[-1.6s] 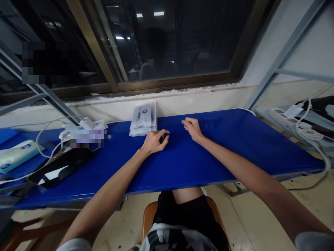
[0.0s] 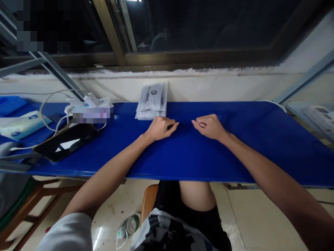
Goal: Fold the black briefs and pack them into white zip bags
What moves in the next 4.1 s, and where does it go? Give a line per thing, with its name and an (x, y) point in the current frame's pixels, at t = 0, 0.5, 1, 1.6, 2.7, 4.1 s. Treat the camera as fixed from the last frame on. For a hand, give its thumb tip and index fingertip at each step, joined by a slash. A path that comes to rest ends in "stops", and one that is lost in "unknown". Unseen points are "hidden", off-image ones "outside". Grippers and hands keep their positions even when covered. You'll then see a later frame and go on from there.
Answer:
white ROCKBROS zip bag: (151, 98) (151, 98) (150, 97) (148, 100) (189, 153) (179, 153)
left hand: (179, 124)/(172, 132) (147, 99)/(145, 83) (148, 101)/(140, 89) (148, 103)/(139, 94) (181, 127)/(179, 129) (180, 118)/(175, 125)
right hand: (193, 122)/(207, 128) (194, 120)/(194, 121) (190, 123)/(190, 125) (186, 125)/(186, 125) (183, 126)/(194, 136) (179, 141)/(175, 137)

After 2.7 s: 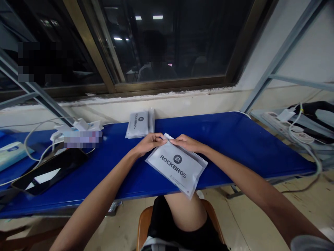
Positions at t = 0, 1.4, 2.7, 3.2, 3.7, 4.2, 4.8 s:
white ROCKBROS zip bag: (176, 164) (167, 165) (146, 166) (147, 165) (148, 167) (143, 163) (143, 163)
black briefs: hidden (176, 148) (252, 167) (218, 152) (222, 151) (223, 150) (231, 150)
left hand: (168, 142)/(166, 144) (165, 134)/(163, 140) (154, 172)/(157, 156) (153, 169)/(157, 154) (154, 169)/(156, 155) (147, 169)/(149, 154) (134, 127)/(129, 127)
right hand: (169, 141)/(180, 148) (167, 155)/(164, 151) (229, 85)/(222, 83) (208, 139)/(205, 135) (221, 157)/(218, 153) (211, 147)/(208, 132) (204, 149)/(198, 135)

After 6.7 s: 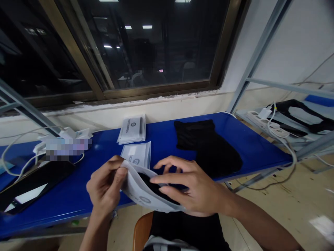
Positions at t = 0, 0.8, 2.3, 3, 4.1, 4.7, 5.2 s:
white ROCKBROS zip bag: (148, 191) (153, 201) (143, 212) (133, 206) (134, 165) (134, 164) (137, 148)
black briefs: (157, 187) (159, 182) (223, 110) (219, 150) (208, 149) (208, 150) (209, 144)
right hand: (162, 192)/(151, 181) (163, 173)/(170, 171) (241, 87)/(231, 90) (200, 120)/(199, 118) (199, 137)/(192, 130) (193, 133)/(193, 123) (191, 147)/(192, 129)

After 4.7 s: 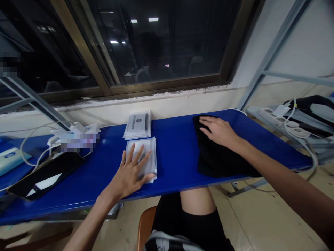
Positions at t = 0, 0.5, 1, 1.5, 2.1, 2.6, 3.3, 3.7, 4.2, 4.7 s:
white ROCKBROS zip bag: (140, 160) (141, 144) stops
white ROCKBROS zip bag: (137, 125) (137, 125) (137, 124) (143, 152) (165, 175) (144, 163) (158, 190) (148, 196) (144, 200) (143, 202)
black briefs: hidden hidden hidden hidden hidden hidden (171, 198) (198, 170) (299, 114) (237, 138)
left hand: (152, 174)/(151, 152) (146, 153)/(146, 143) (131, 117)/(127, 125) (129, 154)/(114, 149) (156, 157)/(155, 150) (119, 139)/(117, 141) (133, 158)/(133, 162) (140, 156)/(139, 160) (139, 158)/(139, 164) (139, 160)/(138, 165)
right hand: (200, 130)/(200, 120) (197, 145)/(198, 126) (195, 129)/(195, 118) (163, 136)/(161, 123) (159, 150)/(162, 149) (180, 166)/(177, 169) (161, 178)/(155, 171) (213, 121)/(206, 121) (287, 32)/(267, 58) (218, 87)/(219, 97)

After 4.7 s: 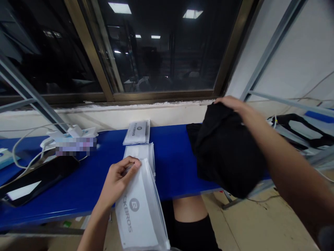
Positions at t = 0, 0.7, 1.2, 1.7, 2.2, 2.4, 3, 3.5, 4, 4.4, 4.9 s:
white ROCKBROS zip bag: (140, 208) (130, 168) (140, 166) (142, 149) stops
white ROCKBROS zip bag: (137, 132) (137, 132) (137, 132) (137, 131) (172, 157) (170, 170) (149, 173) (157, 182) (147, 202) (147, 203) (140, 205)
black briefs: (230, 148) (214, 149) (214, 149) (214, 149) (214, 149) (214, 149) (214, 149) (214, 149) (214, 149) (214, 149) hidden
black briefs: hidden hidden hidden hidden hidden hidden hidden (172, 175) (198, 131) (219, 96) (209, 149)
left hand: (140, 164)/(138, 170) (144, 140)/(143, 136) (152, 156)/(145, 146) (135, 125)/(127, 128) (158, 159)/(147, 147) (159, 159)/(150, 141) (132, 143)/(130, 146) (152, 160)/(153, 164) (138, 157)/(137, 159) (141, 159)/(140, 164) (133, 164)/(132, 167)
right hand: (213, 101)/(214, 110) (186, 167)/(180, 168) (180, 176)/(175, 178) (180, 177)/(175, 179) (184, 135)/(180, 129) (176, 143)/(173, 134) (176, 171)/(184, 183) (163, 179)/(156, 171) unknown

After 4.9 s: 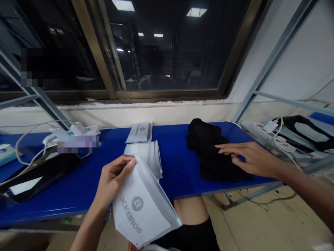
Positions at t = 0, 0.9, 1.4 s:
white ROCKBROS zip bag: (143, 205) (137, 165) (139, 161)
left hand: (137, 164)/(135, 166) (144, 140)/(143, 136) (138, 150)/(128, 141)
right hand: (234, 154)/(222, 153) (193, 139)/(189, 129) (152, 156)/(159, 142)

